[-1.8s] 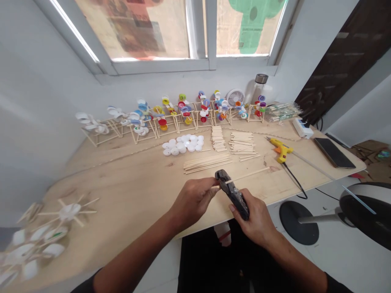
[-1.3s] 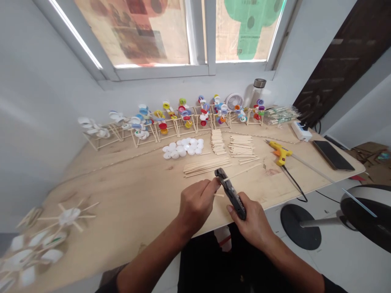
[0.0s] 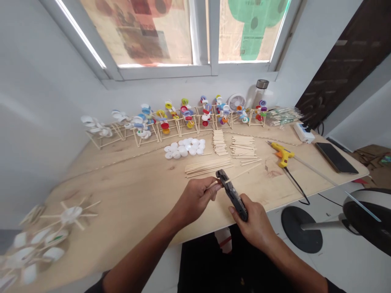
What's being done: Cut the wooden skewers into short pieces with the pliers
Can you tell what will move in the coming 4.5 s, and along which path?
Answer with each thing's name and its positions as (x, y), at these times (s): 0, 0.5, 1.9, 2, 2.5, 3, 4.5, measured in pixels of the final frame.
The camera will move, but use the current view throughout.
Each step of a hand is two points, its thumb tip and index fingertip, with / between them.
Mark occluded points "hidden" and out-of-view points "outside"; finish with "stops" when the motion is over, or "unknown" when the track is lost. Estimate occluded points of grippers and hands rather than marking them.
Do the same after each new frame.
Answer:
black cutting pliers: (232, 194) (230, 193) (265, 187) (269, 190) (283, 194) (277, 193) (251, 192)
wooden skewer: (233, 179) (234, 178) (242, 191) (243, 190) (257, 158) (251, 160) hidden
left hand: (220, 187)/(216, 199) (215, 188)/(219, 194) (240, 191)/(237, 193) (241, 192)/(239, 193) (254, 167)/(252, 167) (226, 170)/(228, 171) (193, 176)/(197, 172)
right hand: (232, 209)/(238, 211) (231, 210)/(233, 207) (254, 200)/(252, 203) (257, 201)/(255, 204) (271, 202)/(267, 206) (265, 202)/(262, 206) (241, 206)/(240, 208)

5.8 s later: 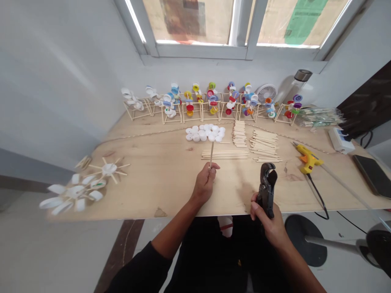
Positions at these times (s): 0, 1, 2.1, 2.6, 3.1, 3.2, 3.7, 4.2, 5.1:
black cutting pliers: (266, 190) (252, 166) (264, 181) (262, 187) (258, 187) (257, 187) (250, 195) (252, 193) (253, 190)
wooden skewer: (211, 158) (242, 175) (209, 154) (207, 159) (216, 156) (219, 156) (236, 179) (250, 177) (247, 175)
left hand: (214, 170)/(218, 170) (239, 185)/(241, 186) (212, 167)/(214, 165) (211, 170)/(212, 167) (216, 173)/(217, 175) (218, 175)/(219, 180) (229, 187)/(220, 199) (228, 184)/(227, 195) (232, 183)/(228, 188)
right hand: (253, 202)/(252, 203) (238, 182)/(241, 182) (249, 193)/(250, 187) (249, 198)/(250, 191) (249, 199)/(249, 191) (249, 199)/(249, 192) (245, 212)/(243, 202) (245, 212)/(243, 207) (245, 206)/(250, 213)

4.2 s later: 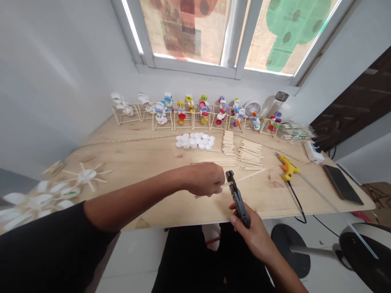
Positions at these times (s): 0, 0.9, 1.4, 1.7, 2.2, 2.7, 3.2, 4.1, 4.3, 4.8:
black cutting pliers: (238, 199) (239, 196) (238, 194) (238, 191) (235, 190) (237, 194) (236, 194) (236, 194) (234, 194) (233, 190)
wooden skewer: (235, 181) (233, 180) (237, 178) (240, 175) (242, 173) (248, 176) (248, 177) (248, 177) (248, 177) (240, 174)
left hand: (216, 189)/(214, 199) (219, 188)/(216, 192) (222, 184)/(217, 189) (221, 182)/(224, 183) (226, 179)/(229, 175) (227, 181)/(232, 179) (228, 182)/(231, 180) (227, 182)/(231, 184) (227, 180)/(228, 185) (222, 179)/(227, 178)
right hand: (231, 216)/(230, 212) (232, 211)/(236, 218) (231, 207)/(236, 215) (231, 203)/(234, 211) (229, 201)/(234, 210) (232, 205)/(236, 210) (231, 205)/(236, 212) (232, 206)/(236, 210) (231, 206)/(236, 211) (229, 203)/(234, 210)

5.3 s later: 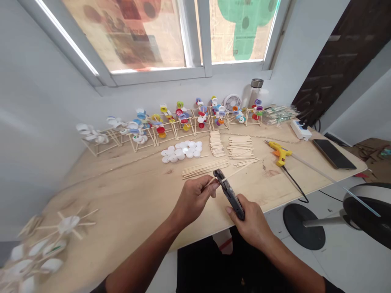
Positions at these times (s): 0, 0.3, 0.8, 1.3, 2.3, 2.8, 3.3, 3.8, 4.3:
black cutting pliers: (229, 194) (228, 193) (226, 192) (229, 187) (269, 185) (270, 186) (270, 187) (269, 191) (266, 190)
wooden skewer: (228, 176) (228, 175) (225, 176) (205, 181) (245, 165) (245, 161) hidden hidden hidden
left hand: (218, 186)/(214, 198) (216, 187)/(219, 185) (215, 183)/(210, 197) (208, 183)/(208, 191) (244, 173)/(241, 173) (242, 162)/(240, 163) (201, 176)/(202, 175) (199, 179)/(202, 179) (192, 177)/(194, 173)
right hand: (228, 208)/(235, 212) (228, 207)/(233, 210) (226, 206)/(232, 211) (226, 204)/(231, 209) (261, 192)/(256, 196) (261, 194)/(257, 198) (261, 198)/(257, 200) (260, 202)/(257, 203) (256, 201)/(253, 201)

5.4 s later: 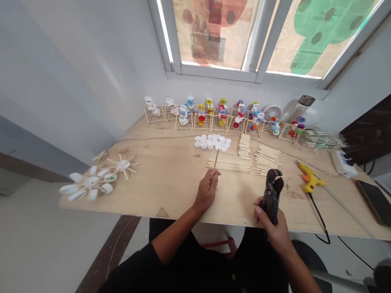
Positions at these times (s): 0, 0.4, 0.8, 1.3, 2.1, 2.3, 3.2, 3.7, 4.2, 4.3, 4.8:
black cutting pliers: (271, 198) (231, 175) (221, 177) (231, 177) (252, 189) (256, 195) (258, 192) (252, 198) (250, 200) stops
wooden skewer: (215, 164) (228, 170) (230, 170) (240, 169) (216, 161) (216, 166) (225, 169) (238, 169) (251, 182) (252, 184) (257, 183)
left hand: (216, 177)/(220, 177) (225, 181)/(228, 184) (227, 188)/(230, 191) (228, 188)/(231, 190) (217, 177)/(219, 182) (217, 179)/(219, 183) (220, 181)/(221, 187) (226, 187)/(224, 194) (229, 195)/(228, 199) (227, 195)/(227, 200) (226, 195)/(224, 202)
right hand: (255, 208)/(255, 207) (228, 188)/(227, 178) (225, 187)/(223, 180) (230, 186)/(231, 182) (244, 197)/(245, 185) (247, 201)/(248, 190) (254, 205)/(254, 197) (252, 213)/(251, 202) (250, 214)/(250, 199) stops

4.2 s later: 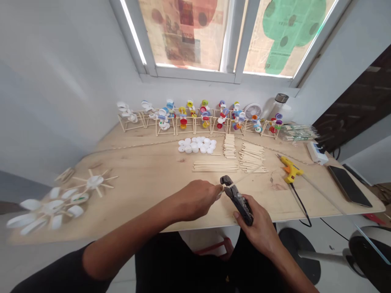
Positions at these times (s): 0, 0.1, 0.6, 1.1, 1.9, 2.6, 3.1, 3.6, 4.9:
black cutting pliers: (237, 199) (237, 199) (236, 200) (234, 198) (232, 193) (230, 194) (231, 199) (229, 200) (228, 197)
short wooden stick: hidden hidden hidden hidden (227, 186) (225, 191) (225, 196) (221, 193) (223, 187)
left hand: (215, 198)/(214, 202) (213, 198)/(213, 203) (212, 198)/(210, 206) (204, 196)/(208, 202) (219, 184)/(222, 178) (217, 186)/(222, 180) (218, 188)/(226, 183) (217, 188)/(222, 191) (217, 187)/(223, 182)
right hand: (238, 213)/(237, 198) (238, 213)/(237, 198) (237, 213)/(235, 197) (235, 211)/(237, 209) (228, 205)/(233, 211) (224, 206)/(226, 212) (227, 211)/(230, 212) (226, 212)/(230, 213) (226, 208)/(230, 213)

